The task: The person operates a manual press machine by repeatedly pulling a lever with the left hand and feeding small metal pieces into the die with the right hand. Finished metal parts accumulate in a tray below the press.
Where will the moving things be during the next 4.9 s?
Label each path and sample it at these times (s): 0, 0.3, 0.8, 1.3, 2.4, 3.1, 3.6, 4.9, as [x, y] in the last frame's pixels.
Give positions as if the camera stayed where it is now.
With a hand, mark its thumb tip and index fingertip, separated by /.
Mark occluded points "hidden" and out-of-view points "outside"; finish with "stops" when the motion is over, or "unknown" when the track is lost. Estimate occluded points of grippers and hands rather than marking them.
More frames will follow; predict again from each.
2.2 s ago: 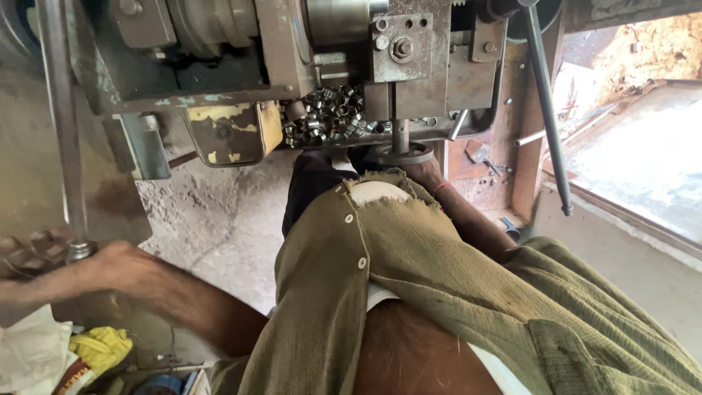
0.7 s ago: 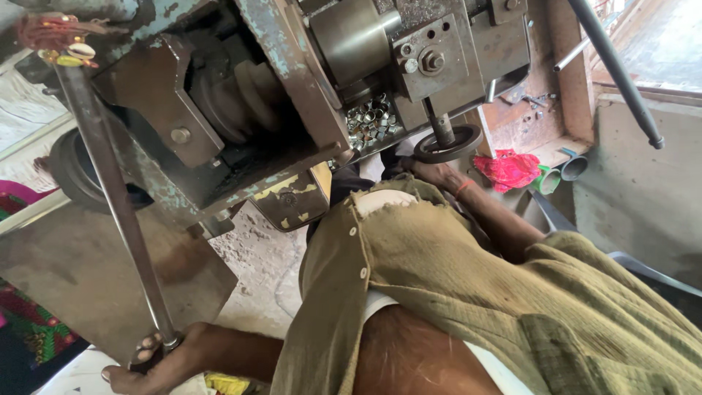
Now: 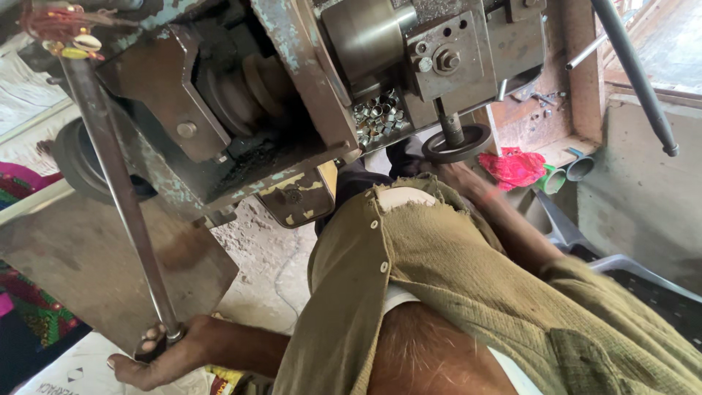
left hand: [110, 369]/[123, 355] [116, 365]/[114, 350] [120, 374]/[116, 357] [111, 373]/[119, 357] [112, 374]/[106, 356] [108, 369]/[102, 353] [128, 361]/[137, 349] [108, 373]/[98, 354]
right hand: [428, 165]/[429, 157] [485, 161]/[479, 165] [438, 171]/[433, 167] [500, 148]/[467, 156] [518, 127]/[492, 159] [474, 160]/[465, 157] [452, 153]/[444, 144] [512, 126]/[477, 150]

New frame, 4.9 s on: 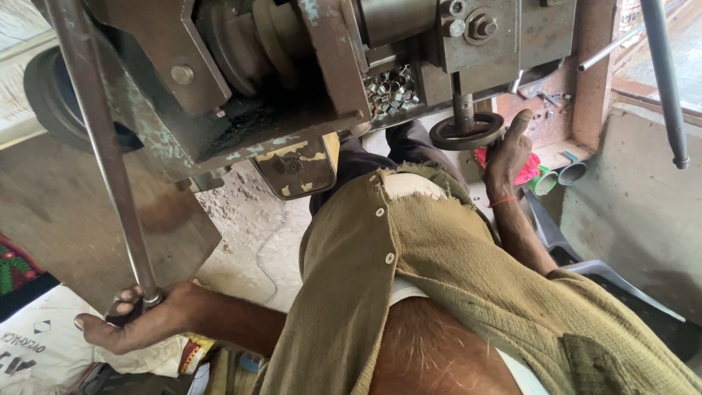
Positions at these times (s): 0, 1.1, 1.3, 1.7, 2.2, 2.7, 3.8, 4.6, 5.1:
left hand: [85, 332]/[74, 313] [92, 325]/[107, 313] [98, 332]/[87, 309] [84, 330]/[75, 312] [85, 330]/[72, 311] [90, 332]/[76, 311] [86, 326]/[67, 308] stops
right hand: [529, 115]/[488, 138] [456, 145]/[446, 140] [448, 145]/[448, 145] [463, 135]/[461, 128] [525, 115]/[485, 123] [477, 134]/[469, 142] [460, 147]/[453, 140] [524, 109]/[483, 128] [423, 141]/[429, 143]

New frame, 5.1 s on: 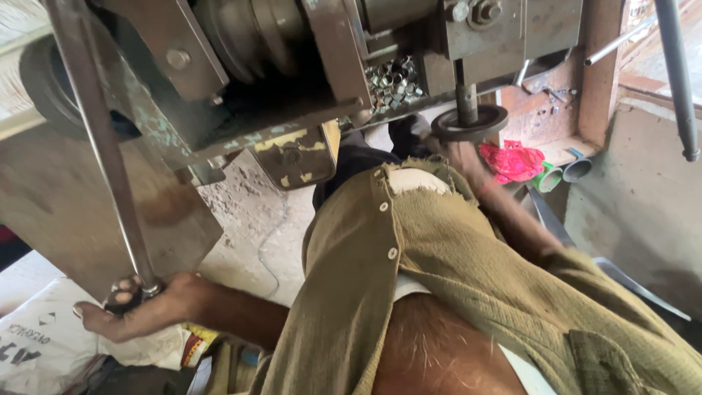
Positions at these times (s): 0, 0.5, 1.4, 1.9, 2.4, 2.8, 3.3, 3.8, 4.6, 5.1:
long steel lever: [103, 140] [113, 145] [108, 145] [104, 143] [108, 144] [117, 146] [111, 145] [111, 144] [110, 145] [116, 145]
left hand: [87, 319]/[75, 303] [97, 319]/[99, 299] [92, 328]/[73, 308] [87, 326]/[77, 306] [89, 327]/[73, 306] [117, 318]/[94, 306] [87, 323]/[74, 305] [92, 323]/[76, 306] [89, 324]/[72, 304] [112, 314]/[85, 306]
right hand: [428, 134]/[434, 136] [455, 133]/[451, 130] [505, 115]/[478, 127] [533, 101]/[489, 117] [469, 127]/[464, 130] [456, 133]/[450, 131] [475, 130]/[467, 121] [529, 110]/[490, 117] [474, 124]/[464, 124] [465, 131]/[455, 122]

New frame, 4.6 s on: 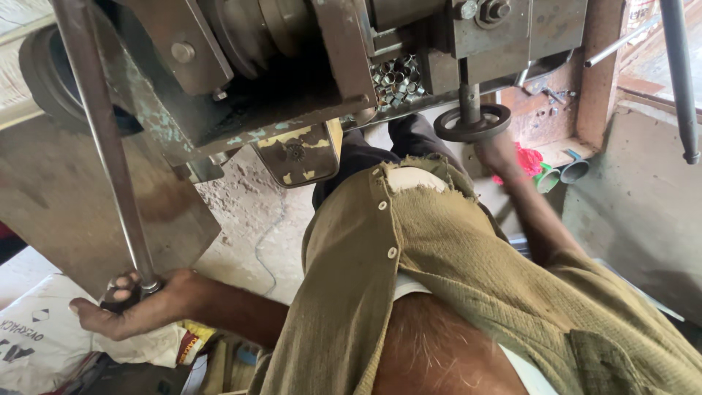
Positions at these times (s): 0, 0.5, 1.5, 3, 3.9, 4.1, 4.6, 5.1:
left hand: [84, 319]/[66, 299] [108, 309]/[80, 301] [82, 317]/[66, 298] [80, 315]/[63, 297] [80, 315]/[65, 296] [85, 316]/[69, 296] [122, 288]/[89, 302] [81, 315]/[66, 298]
right hand: [474, 123]/[464, 123] [466, 130]/[455, 121] [533, 102]/[488, 112] [473, 127]/[463, 122] [521, 111]/[483, 126] [443, 130]/[442, 138] [452, 133]/[449, 130] [473, 130]/[462, 125]

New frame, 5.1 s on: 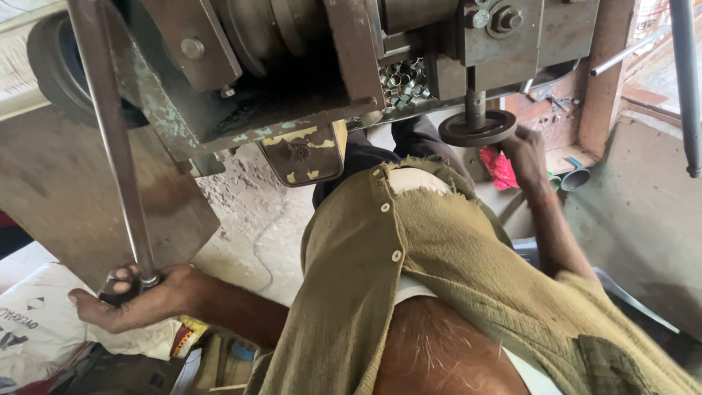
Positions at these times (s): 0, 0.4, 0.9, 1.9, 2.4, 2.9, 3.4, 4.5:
right hand: [479, 135]/[468, 128] [509, 124]/[482, 135] [542, 107]/[497, 123] [459, 134]/[453, 130] [452, 143]/[450, 139] [538, 105]/[492, 113] [446, 130]/[445, 139] [475, 137]/[468, 132]

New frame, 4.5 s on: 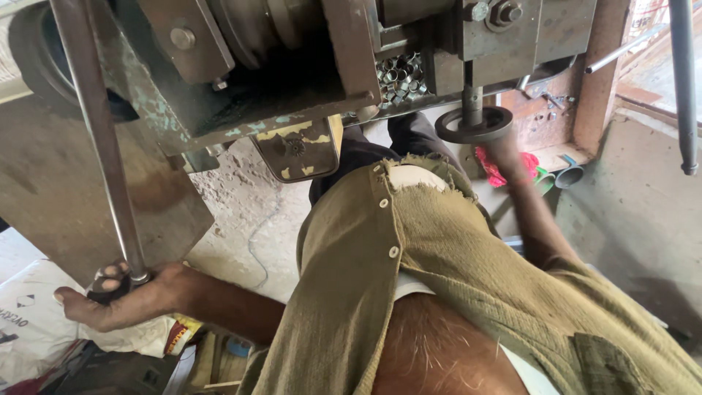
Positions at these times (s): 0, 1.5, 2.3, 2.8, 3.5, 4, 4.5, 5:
long steel lever: [101, 127] [101, 128] [99, 129] [103, 128] [102, 130] [113, 126] [109, 127] [117, 121]
left hand: [71, 306]/[53, 291] [74, 311]/[67, 288] [71, 315]/[47, 296] [71, 311]/[51, 293] [93, 302]/[63, 292] [84, 307]/[69, 282] [75, 305]/[58, 284] [72, 302]/[87, 284]
right hand: [473, 135]/[466, 130] [456, 151]/[445, 143] [450, 139]/[445, 139] [534, 105]/[488, 116] [486, 137]/[476, 129] [457, 140]/[452, 133] [453, 141]/[453, 130] [541, 106]/[495, 115]

